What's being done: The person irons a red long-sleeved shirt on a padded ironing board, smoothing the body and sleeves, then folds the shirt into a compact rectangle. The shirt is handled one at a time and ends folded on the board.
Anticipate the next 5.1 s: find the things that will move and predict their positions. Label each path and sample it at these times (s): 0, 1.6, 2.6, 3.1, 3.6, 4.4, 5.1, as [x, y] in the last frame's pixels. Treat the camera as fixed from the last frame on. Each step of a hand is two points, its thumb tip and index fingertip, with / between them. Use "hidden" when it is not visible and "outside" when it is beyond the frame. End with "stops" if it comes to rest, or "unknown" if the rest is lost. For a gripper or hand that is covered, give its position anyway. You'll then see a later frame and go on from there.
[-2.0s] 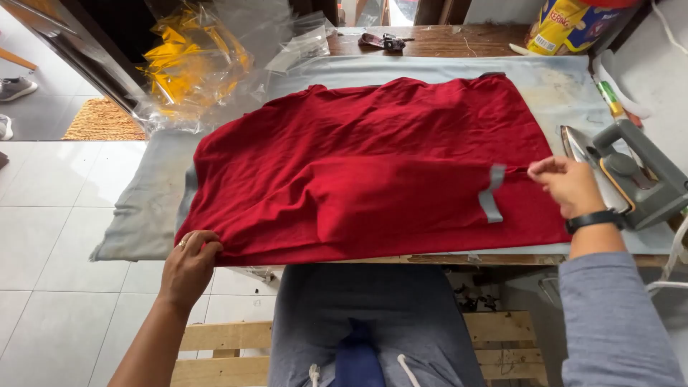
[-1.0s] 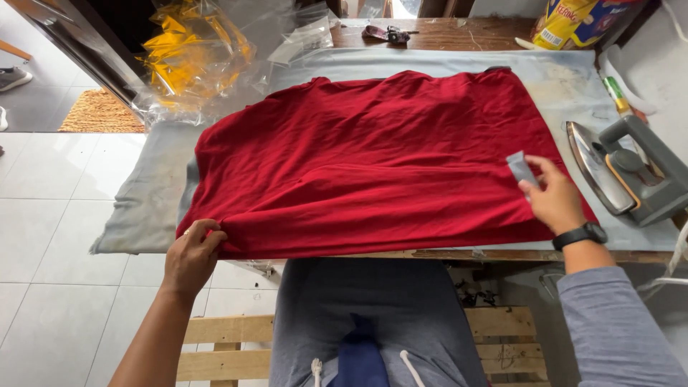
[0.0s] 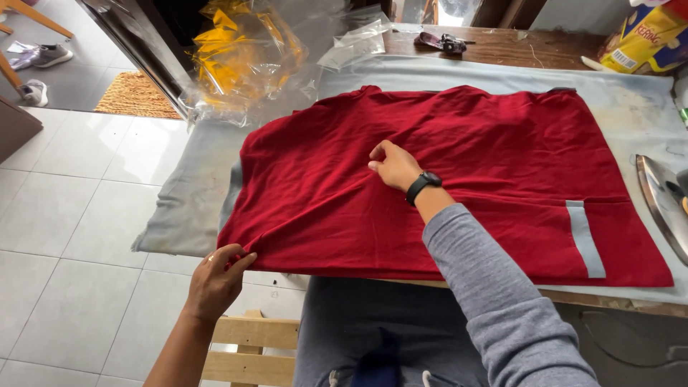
red long-sleeved shirt: [425, 177] [421, 183] [420, 157] [420, 180] [425, 180] [430, 174] [429, 155]
gray clothes iron: [667, 204] [670, 206] [431, 196] [353, 218] [325, 227] [437, 221] [418, 200]
left hand: [238, 261]/[252, 258] [213, 265]/[224, 256] [215, 263]/[218, 256] [214, 264]/[214, 252] [216, 266]/[217, 254] [248, 232]/[241, 225] [327, 200]/[319, 203]
right hand: [369, 166]/[373, 157] [668, 172]/outside [397, 198]/[432, 178] [326, 233]/[350, 203] [291, 241]/[317, 214] [404, 216]/[440, 197] [388, 194]/[419, 177]

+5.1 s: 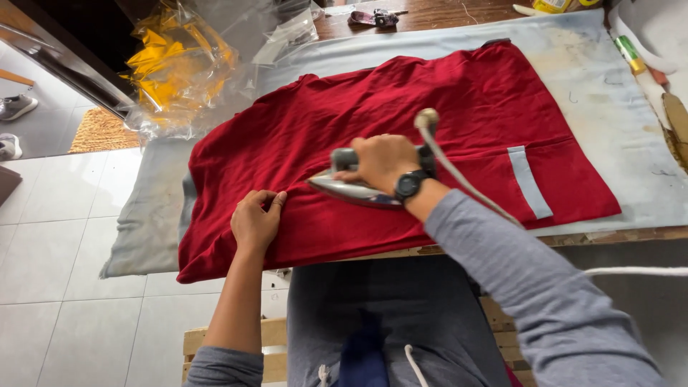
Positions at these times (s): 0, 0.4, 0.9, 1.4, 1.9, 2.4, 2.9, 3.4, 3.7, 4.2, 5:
red long-sleeved shirt: [376, 131] [371, 162] [373, 161] [373, 160] [381, 139] [379, 153] [374, 160] [372, 162] [376, 160] [381, 186] [385, 192]
gray clothes iron: [371, 177] [489, 158] [456, 182] [459, 169] [372, 188] [344, 224] [560, 172] [635, 133] [651, 140] stops
left hand: [285, 195]/[278, 200] [293, 193]/[288, 189] [285, 198]/[308, 174] [277, 197]/[279, 185] [234, 223]/[220, 236] [239, 232]/[219, 240] [234, 234]/[212, 244] [195, 253]/[181, 251] [181, 269]/[163, 273] [167, 286]/[153, 280] [186, 298]/[177, 281]
right hand: [338, 177]/[367, 155] [451, 150]/[497, 138] [426, 191]/[458, 164] [422, 171]/[463, 151] [338, 200]/[365, 172] [310, 235]/[331, 203] [525, 142]/[575, 155] [637, 105]/[678, 84] [581, 182]/[613, 172] [613, 207]/[642, 194] [596, 230]/[615, 200]

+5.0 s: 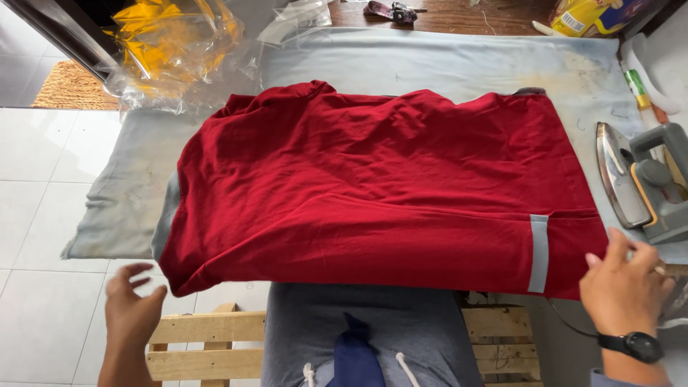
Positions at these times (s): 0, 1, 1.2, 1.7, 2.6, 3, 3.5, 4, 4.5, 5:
red long-sleeved shirt: [382, 193] [380, 200] [378, 201] [372, 213] [361, 192] [361, 200] [368, 195] [369, 197] [366, 198] [373, 194]
left hand: [159, 286]/[150, 265] [241, 120]/[225, 110] [235, 123]/[222, 109] [234, 146]/[213, 110] [214, 137]/[211, 126] [218, 133]/[221, 109] [227, 130]/[212, 108] stops
right hand: [587, 259]/[610, 232] [409, 90]/[405, 86] [351, 88]/[351, 78] [314, 171]/[310, 166] outside [445, 97]/[427, 89] [474, 98]/[491, 90] [542, 90]/[540, 90] [562, 89]/[562, 90] [658, 157]/outside

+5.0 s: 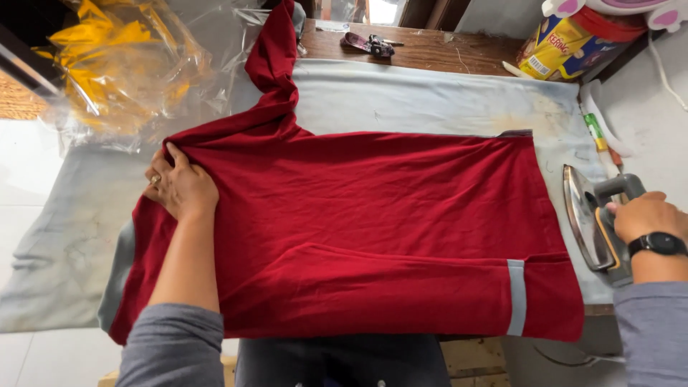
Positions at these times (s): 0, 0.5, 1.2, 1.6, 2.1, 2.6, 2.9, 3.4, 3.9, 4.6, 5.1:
red long-sleeved shirt: [349, 228] [348, 229] [353, 235] [350, 241] [351, 204] [366, 209] [350, 225] [345, 230] stops
gray clothes iron: [604, 220] [454, 248] [331, 198] [282, 218] [218, 194] [255, 200] [432, 166] [492, 205] [505, 209] [421, 177] [389, 147]
left hand: [185, 167]/[169, 145] [144, 194]/[136, 203] [140, 194]/[135, 200] [130, 193]/[129, 199] [129, 195]/[128, 199] [149, 196]/[136, 199] [166, 189]/[166, 175] [299, 156]/[301, 135] stops
right hand: [614, 196]/[656, 199] [440, 239]/[472, 217] [327, 195]/[349, 167] [277, 228]/[300, 192] [200, 197]/[233, 166] [231, 200]/[265, 181] [397, 154]/[438, 152] [467, 182]/[506, 190] [484, 199]/[518, 200] [399, 178]/[432, 156] [359, 134]/[395, 129]

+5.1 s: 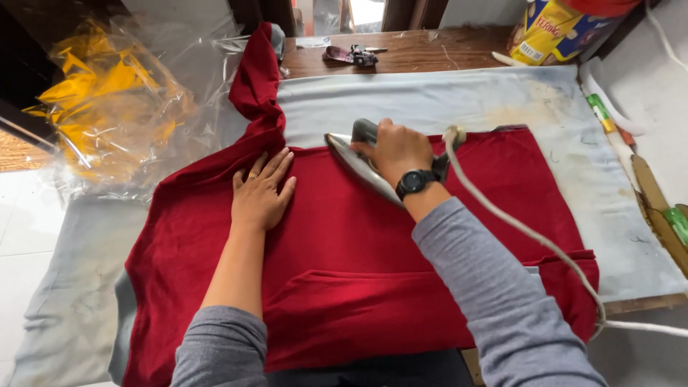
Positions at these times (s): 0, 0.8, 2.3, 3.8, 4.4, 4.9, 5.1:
red long-sleeved shirt: [349, 249] [363, 247] [363, 288] [368, 317] [371, 287] [362, 288] [357, 289]
gray clothes iron: [382, 161] [596, 156] [605, 166] stops
left hand: [292, 178]/[290, 154] [267, 176]/[265, 155] [158, 341]/[159, 338] outside [154, 272]/[149, 254] [149, 283]/[141, 240] [149, 280]/[145, 246]
right hand: [351, 150]/[387, 140] [577, 128]/[636, 110] [573, 247]/[545, 240] [502, 270]/[516, 239] [523, 265]/[539, 242] [534, 269]/[551, 248] [555, 263]/[551, 251]

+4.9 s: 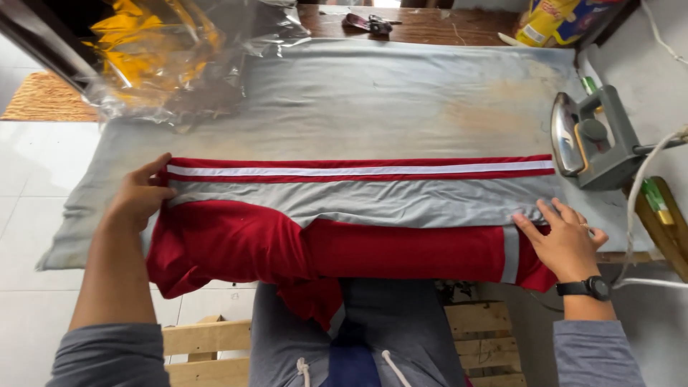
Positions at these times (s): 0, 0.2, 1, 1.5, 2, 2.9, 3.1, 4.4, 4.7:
left hand: [173, 192]/[170, 155] [175, 187]/[174, 160] [296, 229]/[307, 226] [293, 232]/[307, 236] [300, 230]/[304, 233] [326, 236]/[330, 234] [317, 207]/[319, 199] [365, 213]/[366, 173] [343, 237]/[334, 176]
right hand: [517, 216]/[536, 204] [537, 215]/[535, 206] [574, 325]/[566, 299] [540, 234]/[527, 218] [555, 227]/[541, 226] [372, 242]/[371, 180] [371, 231]/[370, 180] [491, 204]/[492, 174] [497, 227]/[504, 167]

